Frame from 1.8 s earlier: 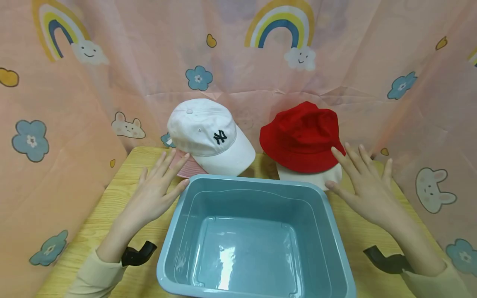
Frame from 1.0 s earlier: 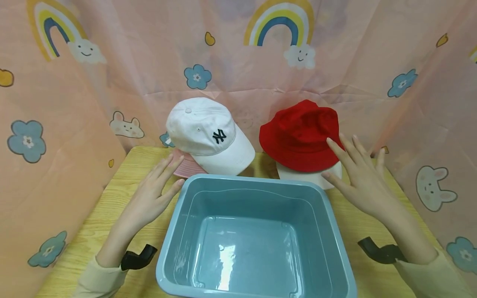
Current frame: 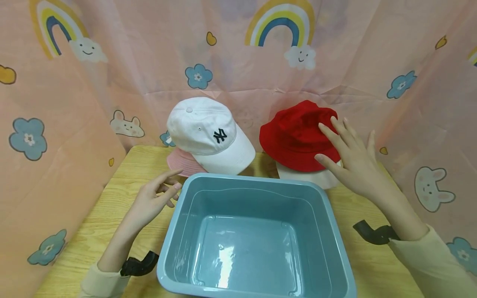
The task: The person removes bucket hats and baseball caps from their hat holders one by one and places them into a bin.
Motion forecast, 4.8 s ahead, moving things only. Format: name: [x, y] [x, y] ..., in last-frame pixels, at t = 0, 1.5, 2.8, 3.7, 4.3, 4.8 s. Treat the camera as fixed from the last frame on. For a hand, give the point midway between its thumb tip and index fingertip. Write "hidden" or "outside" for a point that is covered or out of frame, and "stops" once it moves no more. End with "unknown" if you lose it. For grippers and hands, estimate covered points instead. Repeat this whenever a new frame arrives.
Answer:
blue plastic bin: [255, 238] [255, 238] [253, 232] [253, 224] stops
right hand: [324, 141] [318, 119] [314, 114] [310, 112] [311, 113] [314, 110]

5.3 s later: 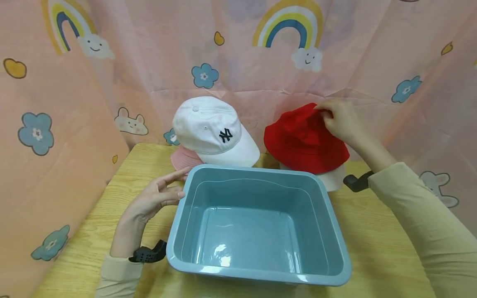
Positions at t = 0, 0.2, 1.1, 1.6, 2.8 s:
red bucket hat: [306, 139] [306, 139] [308, 134] [311, 130] [315, 122]
right hand: [324, 111] [326, 111] [332, 102] [335, 94] [340, 79]

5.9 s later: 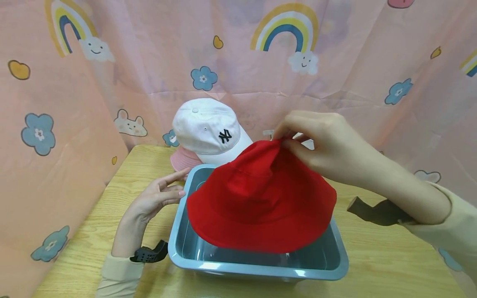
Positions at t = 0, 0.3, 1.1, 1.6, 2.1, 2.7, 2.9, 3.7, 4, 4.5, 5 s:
red bucket hat: [262, 199] [258, 204] [255, 212] [252, 220] [253, 226] [252, 227] [251, 227] [250, 229] [250, 231] stops
right hand: [287, 144] [282, 150] [274, 166] [270, 178] [267, 189] [257, 198] [256, 202] [249, 210] [249, 215] [248, 220] [249, 221]

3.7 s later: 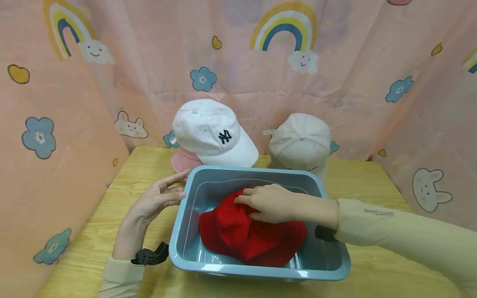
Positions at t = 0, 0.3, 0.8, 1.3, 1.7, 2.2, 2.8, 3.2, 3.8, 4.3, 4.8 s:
right hand: [250, 211] [250, 216] [249, 221] [250, 222] [252, 219] [259, 212] [265, 195] [270, 187] [279, 174] [286, 164] [294, 155]

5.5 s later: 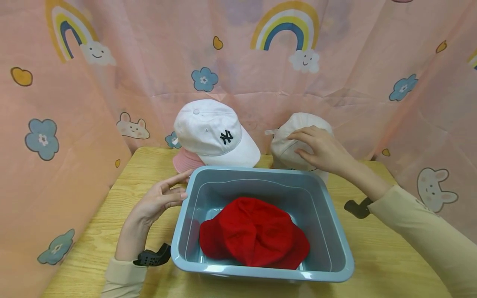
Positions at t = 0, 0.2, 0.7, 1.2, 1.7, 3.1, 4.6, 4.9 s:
beige baseball cap: [300, 144] [300, 144] [300, 144] [299, 144] [298, 144] [300, 143] [303, 131] [311, 134]
right hand: [298, 145] [300, 143] [307, 136] [308, 137] [307, 137] [323, 124] [333, 100] [341, 98]

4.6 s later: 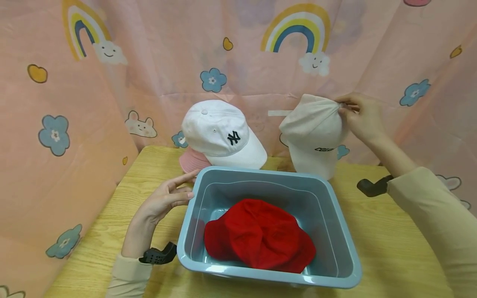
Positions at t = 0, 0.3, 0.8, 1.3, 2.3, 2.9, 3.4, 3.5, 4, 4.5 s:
beige baseball cap: [313, 133] [321, 136] [329, 134] [333, 128] [336, 131] [325, 142] [311, 155] [310, 159] [304, 169] [299, 175]
right hand: [343, 104] [351, 102] [362, 99] [370, 94] [380, 92] [370, 105] [353, 120] [350, 123] [344, 133] [343, 139]

